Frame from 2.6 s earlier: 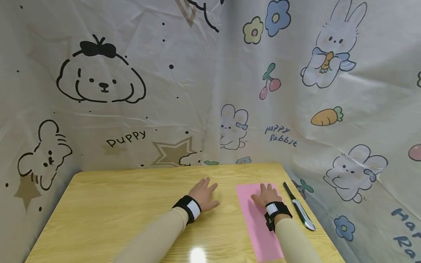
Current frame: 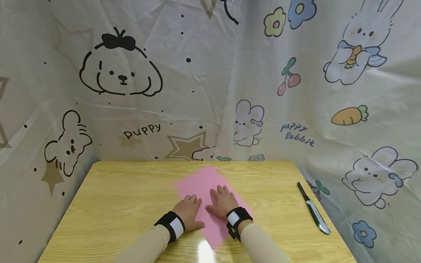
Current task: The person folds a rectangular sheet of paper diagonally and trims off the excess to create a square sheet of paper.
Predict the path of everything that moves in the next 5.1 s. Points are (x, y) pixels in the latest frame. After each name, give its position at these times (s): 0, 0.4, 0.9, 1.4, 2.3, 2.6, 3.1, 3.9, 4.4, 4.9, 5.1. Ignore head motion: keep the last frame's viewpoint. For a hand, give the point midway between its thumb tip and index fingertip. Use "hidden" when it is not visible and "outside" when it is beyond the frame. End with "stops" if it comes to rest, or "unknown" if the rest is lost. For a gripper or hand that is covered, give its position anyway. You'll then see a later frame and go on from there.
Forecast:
pink sheet of paper: (212, 202) (195, 201) (193, 199) (192, 200) (193, 197) (193, 195) (190, 189) stops
left hand: (199, 210) (187, 213) (191, 214) unknown
right hand: (205, 196) (199, 201) (195, 214) (195, 213) (197, 207) (202, 201) (209, 200) (209, 187) (190, 206) stops

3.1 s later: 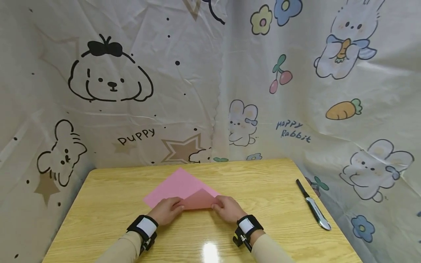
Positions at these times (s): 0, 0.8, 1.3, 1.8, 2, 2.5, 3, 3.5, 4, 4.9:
left hand: (182, 202) (184, 204) (182, 199) (182, 199) (182, 199) (182, 200) (182, 201) (190, 210) stops
right hand: (207, 203) (206, 189) (187, 209) stops

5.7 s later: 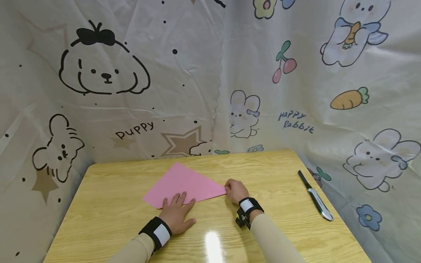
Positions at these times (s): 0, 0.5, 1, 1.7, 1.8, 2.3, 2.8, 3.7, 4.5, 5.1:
left hand: (192, 206) (192, 207) (192, 207) (192, 207) (191, 206) (181, 193) (179, 193) (177, 193) (194, 196) (194, 197)
right hand: (220, 185) (220, 186) (214, 183) (191, 202) (191, 201) (192, 201) (196, 203) (196, 197) (197, 195) (201, 195)

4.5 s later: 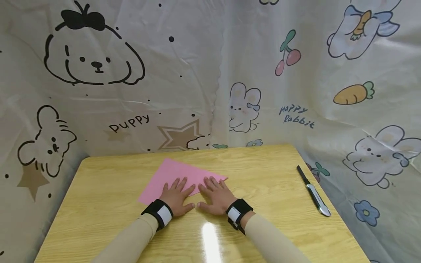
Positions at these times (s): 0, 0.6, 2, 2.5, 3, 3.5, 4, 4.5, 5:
left hand: (191, 192) (192, 193) (207, 197) (206, 197) (204, 198) (201, 198) (198, 200) (196, 199) (190, 200)

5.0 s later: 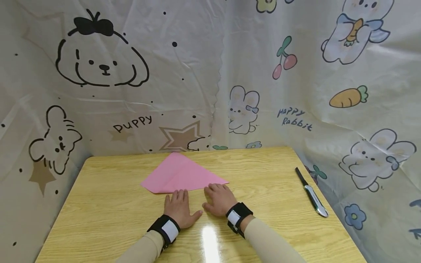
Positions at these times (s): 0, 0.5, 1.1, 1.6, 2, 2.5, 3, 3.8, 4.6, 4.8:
left hand: (190, 198) (186, 198) (174, 200) (171, 200) (171, 201) (171, 201) (171, 201) (170, 200) (167, 192) (169, 184)
right hand: (200, 193) (200, 193) (200, 193) (199, 193) (202, 192) (211, 190) (214, 190) (208, 186) (193, 189) (193, 190)

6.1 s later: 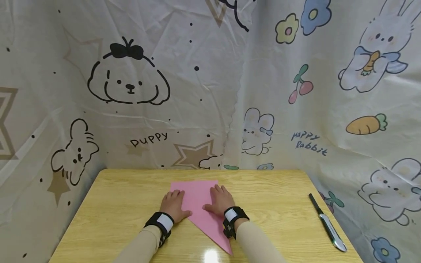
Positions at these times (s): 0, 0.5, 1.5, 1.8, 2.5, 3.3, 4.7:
pink sheet of paper: (201, 205) (201, 207) (206, 193) (206, 191) (208, 194) (213, 203) (202, 187)
left hand: (185, 199) (185, 198) (178, 183) (179, 179) (178, 182) (175, 178) (197, 181)
right hand: (204, 194) (204, 196) (216, 184) (217, 184) (215, 183) (221, 183) (208, 180)

